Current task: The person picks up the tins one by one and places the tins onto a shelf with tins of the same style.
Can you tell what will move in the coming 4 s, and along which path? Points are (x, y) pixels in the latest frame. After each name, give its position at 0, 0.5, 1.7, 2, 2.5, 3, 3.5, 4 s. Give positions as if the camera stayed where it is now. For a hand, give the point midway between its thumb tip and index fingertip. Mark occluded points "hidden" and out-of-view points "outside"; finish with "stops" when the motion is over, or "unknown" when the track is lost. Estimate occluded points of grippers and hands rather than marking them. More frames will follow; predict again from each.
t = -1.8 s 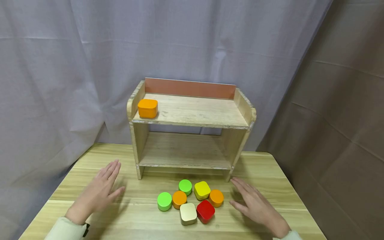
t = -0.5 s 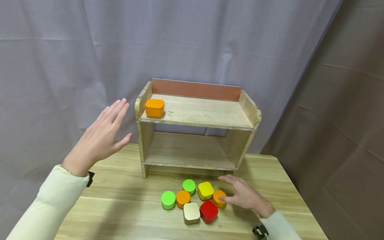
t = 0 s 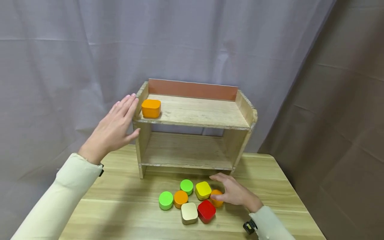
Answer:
yellow square tin: (203, 190) (203, 190) (203, 190) (204, 189) (206, 187) (208, 187) (211, 185) (211, 183)

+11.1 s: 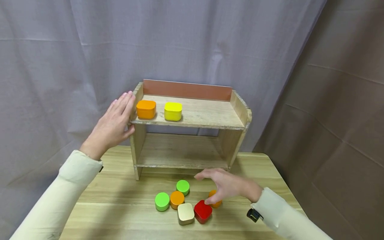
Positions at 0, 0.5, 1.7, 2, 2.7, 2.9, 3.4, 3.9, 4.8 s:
red square tin: (203, 211) (203, 211) (203, 211) (203, 210) (203, 204) (203, 200) (205, 191) (207, 182) (206, 154)
right hand: (206, 189) (208, 203) (209, 211) (209, 211) (209, 205) (209, 201) (212, 193) (214, 184) (213, 155)

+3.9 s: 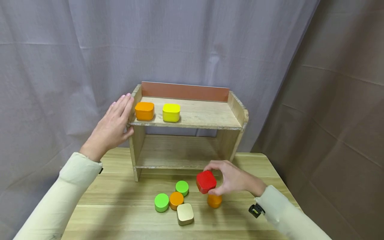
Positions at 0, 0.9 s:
red square tin: (206, 182) (204, 154)
right hand: (212, 183) (211, 155)

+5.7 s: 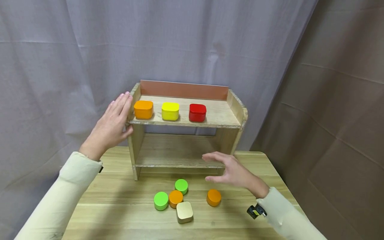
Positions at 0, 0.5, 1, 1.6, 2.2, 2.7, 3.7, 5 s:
gold square tin: (185, 212) (185, 212) (185, 212) (185, 212) (184, 212) (185, 212) (193, 200) (216, 165)
right hand: (210, 168) (205, 187) (199, 204) (196, 208) (194, 209) (194, 210) (202, 198) (225, 164)

